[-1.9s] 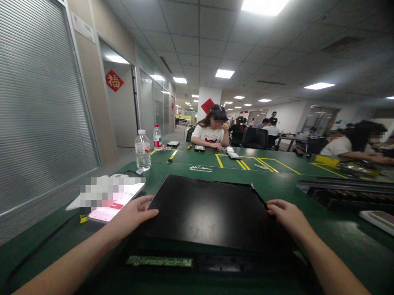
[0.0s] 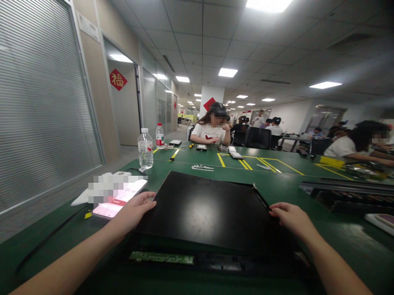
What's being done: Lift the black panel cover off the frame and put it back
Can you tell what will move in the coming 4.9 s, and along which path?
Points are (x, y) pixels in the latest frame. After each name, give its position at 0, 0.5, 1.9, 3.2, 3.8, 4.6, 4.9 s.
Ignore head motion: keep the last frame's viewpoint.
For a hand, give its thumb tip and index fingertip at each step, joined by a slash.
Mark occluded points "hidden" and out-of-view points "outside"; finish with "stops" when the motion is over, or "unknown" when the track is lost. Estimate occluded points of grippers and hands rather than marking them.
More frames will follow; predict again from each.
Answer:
black monitor frame with circuit board: (211, 220) (211, 220) (211, 220) (211, 220) (211, 220) (212, 208) (211, 208)
left hand: (159, 199)/(160, 195) (159, 198)/(160, 193) (160, 210)/(160, 207) (155, 210)/(158, 199) (153, 209)/(157, 204) (152, 196)/(156, 193) (152, 190)/(157, 188)

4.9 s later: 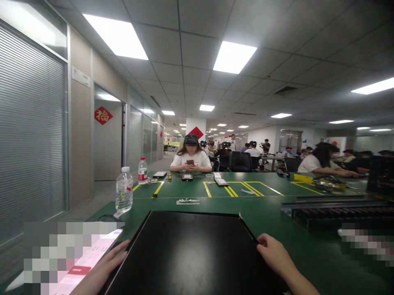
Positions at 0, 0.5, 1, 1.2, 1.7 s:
black flat panel cover: (193, 252) (193, 250) (193, 246) (193, 245) (194, 241)
left hand: (126, 244)/(133, 239) (132, 250)/(141, 244) (130, 240)/(141, 238) (131, 243)/(139, 235) (129, 242)/(138, 231)
right hand: (261, 245)/(258, 245) (261, 245)/(258, 244) (261, 245)/(257, 244) (261, 245)/(257, 244) (257, 241)/(254, 233)

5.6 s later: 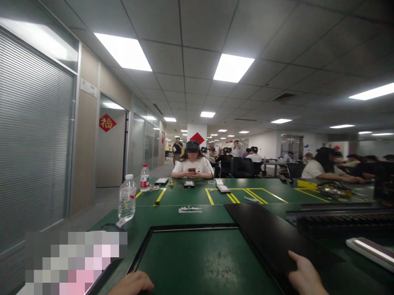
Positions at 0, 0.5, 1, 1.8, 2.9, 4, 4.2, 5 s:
black flat panel cover: hidden hidden hidden (250, 222) (191, 251) (186, 257) (188, 260) (194, 267)

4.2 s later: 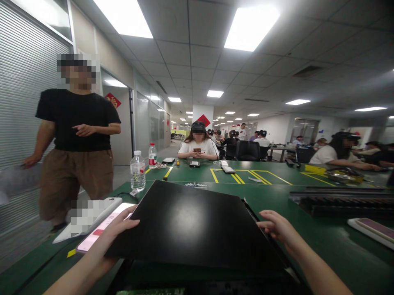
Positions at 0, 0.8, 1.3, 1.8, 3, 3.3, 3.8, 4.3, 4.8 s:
black flat panel cover: (196, 223) (201, 229) (202, 229) (203, 229) (203, 229) (203, 229) (202, 231) stops
left hand: (142, 216)/(143, 205) (152, 225)/(152, 214) (154, 226)/(153, 216) (153, 227)/(155, 214) (154, 224)/(156, 212) (153, 223)/(155, 211) (150, 227)/(153, 217) (150, 237)/(152, 226) (149, 238)/(151, 227)
right hand: (261, 213)/(260, 214) (267, 212)/(263, 216) (263, 216)/(260, 219) (262, 223)/(260, 226) stops

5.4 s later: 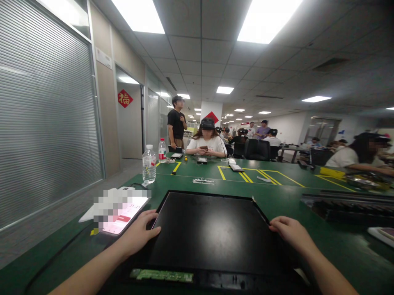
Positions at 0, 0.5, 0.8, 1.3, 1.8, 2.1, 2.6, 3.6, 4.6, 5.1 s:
left hand: (160, 226)/(161, 216) (160, 227)/(163, 211) (160, 228)/(164, 213) (158, 256)/(172, 227) (150, 265)/(172, 234) (148, 264)/(170, 238) (154, 255)/(169, 229) (152, 226)/(158, 220) (162, 211)/(161, 203) (165, 212)/(161, 202)

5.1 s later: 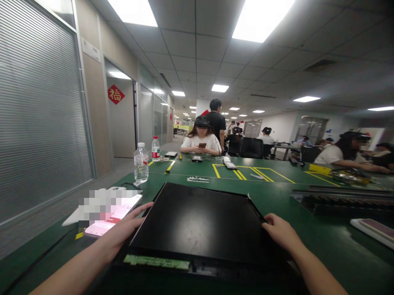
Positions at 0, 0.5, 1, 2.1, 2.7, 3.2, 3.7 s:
black flat panel cover: (206, 220) (205, 221) (206, 220) (212, 210) (270, 197) (290, 202) (282, 203)
left hand: (156, 212)/(152, 202) (153, 217)/(156, 206) (155, 213)/(155, 206) (148, 204)/(154, 197) (146, 230)/(159, 220) (136, 235)/(159, 222) (140, 231)/(158, 223)
right hand: (265, 223)/(264, 221) (265, 222)/(263, 220) (264, 222)/(261, 219) (272, 207)/(270, 208) (294, 208)/(300, 208) (301, 209)/(310, 212) (295, 214)/(306, 218)

